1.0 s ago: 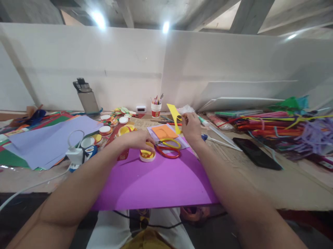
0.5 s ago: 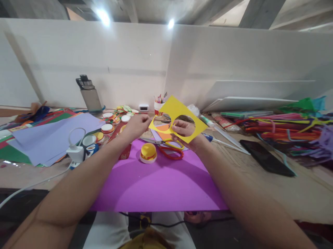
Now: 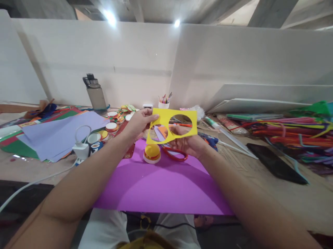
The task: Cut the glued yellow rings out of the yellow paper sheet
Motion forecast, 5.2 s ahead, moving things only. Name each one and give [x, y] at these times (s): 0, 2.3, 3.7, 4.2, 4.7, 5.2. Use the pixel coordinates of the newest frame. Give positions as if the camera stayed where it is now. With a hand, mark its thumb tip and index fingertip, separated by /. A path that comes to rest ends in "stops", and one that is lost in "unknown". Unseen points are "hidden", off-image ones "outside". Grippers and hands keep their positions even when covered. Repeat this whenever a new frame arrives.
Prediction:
yellow paper sheet with round holes: [171, 124] [130, 97] [151, 108] [165, 112] [170, 113] [165, 107]
yellow ring with red band: [152, 151] [152, 151] [159, 135] [168, 127] [171, 128] [161, 121]
left hand: [161, 117]/[158, 114] [128, 105]/[126, 97] [145, 111]/[148, 106] [162, 121]/[166, 120] [166, 122]/[171, 122] [158, 122]/[163, 112]

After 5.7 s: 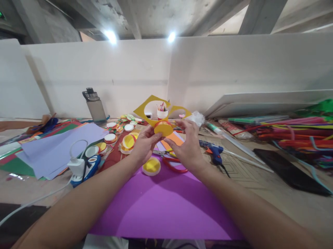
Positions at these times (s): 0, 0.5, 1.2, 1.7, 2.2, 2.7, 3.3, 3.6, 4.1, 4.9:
yellow paper sheet with round holes: [163, 114] [168, 115] [172, 117] [173, 116] [174, 116] [167, 117] [145, 106] [141, 103] [141, 104] [143, 109]
yellow ring with red band: [163, 129] [170, 126] [166, 132] [166, 131] [169, 129] [162, 131] [145, 121] [141, 117] [140, 118] [143, 121]
scissors with red and yellow handles: [169, 158] [169, 158] [169, 158] [169, 158] [169, 158] [169, 158] [165, 157] [166, 149] [174, 134] [177, 135]
left hand: [164, 133]/[161, 125] [161, 127]/[168, 126] [165, 132]/[166, 129] [165, 133]/[165, 128] [168, 135]/[167, 128] [165, 132]/[165, 128] [143, 119]/[142, 119] [138, 115]/[139, 117] [141, 117]/[139, 115] [144, 119]/[142, 119]
right hand: [167, 136]/[174, 121] [172, 130]/[172, 128] [166, 136]/[170, 132] [167, 134]/[171, 129] [170, 132]/[171, 130] [167, 134]/[169, 131] [175, 161]/[168, 153] [168, 152]/[165, 145] [169, 143]/[170, 127] [169, 139]/[169, 131]

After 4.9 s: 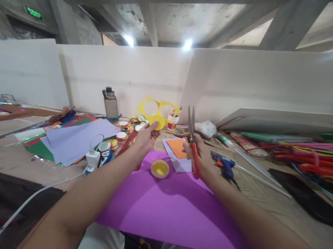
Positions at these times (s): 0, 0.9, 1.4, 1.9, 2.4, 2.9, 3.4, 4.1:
yellow paper sheet with round holes: [159, 111] [162, 115] [162, 116] [163, 114] [168, 112] [169, 110] [173, 112] [173, 113]
yellow ring with red band: [157, 123] [163, 127] stops
scissors with red and yellow handles: [193, 141] [180, 147] [179, 146] [180, 145] [183, 146] [184, 145] stops
left hand: [159, 121]/[157, 121] [163, 125]/[162, 125] [164, 125]/[164, 125] [163, 125]/[163, 124] [163, 123]/[163, 121] [162, 122]/[162, 120] [164, 125]/[164, 121] [163, 125]/[164, 122]
right hand: [182, 144]/[183, 136] [170, 145]/[172, 146] [171, 145]/[171, 144] [173, 144]/[172, 146] [176, 145]/[179, 150] [177, 145]/[180, 151] stops

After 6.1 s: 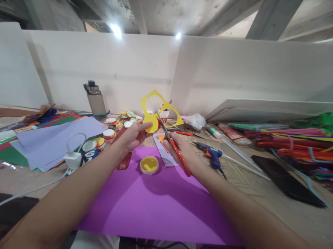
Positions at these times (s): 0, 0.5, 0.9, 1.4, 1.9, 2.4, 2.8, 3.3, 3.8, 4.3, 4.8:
yellow paper sheet with round holes: [161, 107] [162, 107] [162, 108] [160, 113] [156, 116] [158, 123] [163, 127] [163, 124] [159, 142] stops
yellow ring with red band: [151, 124] [152, 124] [150, 124] [146, 126] [144, 129] [142, 132] [144, 136] [145, 138] [152, 143] [160, 150] [167, 139]
scissors with red and yellow handles: [170, 139] [170, 139] [171, 140] [169, 144] [170, 145] [172, 146] [171, 149] [169, 146] [175, 135] [170, 139] [186, 131]
left hand: [152, 123]/[154, 119] [153, 124]/[153, 121] [151, 124]/[152, 121] [148, 126]/[149, 123] [145, 129]/[148, 124] [143, 132]/[146, 127] [145, 137]/[148, 132] [147, 139]/[148, 136] [154, 145]/[155, 141] [163, 152]/[168, 135] [170, 142]/[168, 132]
right hand: [162, 142]/[166, 145] [163, 143]/[166, 145] [163, 142]/[164, 144] [163, 145]/[160, 142] [165, 146]/[166, 149] [169, 147]/[173, 154] [167, 149]/[168, 153] [166, 148]/[164, 149] [165, 140]/[167, 137] [160, 147]/[162, 131] [170, 135]/[176, 125]

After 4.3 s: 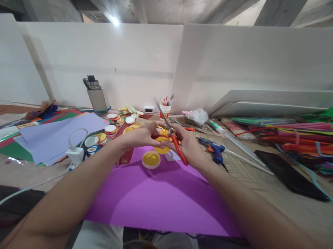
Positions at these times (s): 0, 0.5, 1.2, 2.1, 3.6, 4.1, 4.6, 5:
yellow ring with red band: [162, 145] [169, 134] [167, 129] [157, 119] [150, 119] [147, 121] [159, 135] [163, 142]
scissors with red and yellow handles: [172, 134] [188, 125] [189, 124] [175, 134] [174, 138] [175, 138] [180, 128] [171, 136]
left hand: [165, 147]/[170, 130] [171, 137]/[170, 127] [169, 128]/[168, 125] [156, 118]/[156, 115] [150, 120]/[154, 117] [148, 122]/[150, 119] [158, 139]/[159, 132] [164, 145]/[160, 137]
right hand: [162, 142]/[164, 126] [171, 129]/[177, 120] [176, 126]/[179, 116] [166, 136]/[167, 135] [170, 137]/[166, 134] [171, 139]/[167, 136] [169, 136]/[171, 120] [163, 142]/[164, 129]

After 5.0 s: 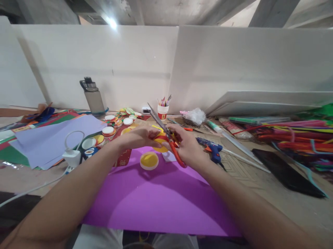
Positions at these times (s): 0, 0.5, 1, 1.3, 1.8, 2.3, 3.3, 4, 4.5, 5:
yellow ring with red band: [160, 143] [167, 132] [156, 122] [152, 120] [155, 124] [154, 125] [148, 129] [156, 137] [162, 138] [163, 134]
scissors with red and yellow handles: [169, 137] [187, 124] [180, 129] [177, 132] [175, 133] [174, 133] [174, 135] [179, 129] [172, 134] [180, 127]
left hand: [161, 146]/[157, 138] [171, 133]/[172, 126] [159, 126]/[158, 119] [155, 122]/[154, 116] [158, 128]/[156, 121] [156, 128]/[155, 122] [150, 133]/[153, 126] [157, 142]/[156, 138] [164, 144]/[164, 137] [166, 136]/[166, 132]
right hand: [161, 143]/[162, 129] [173, 128]/[179, 119] unknown

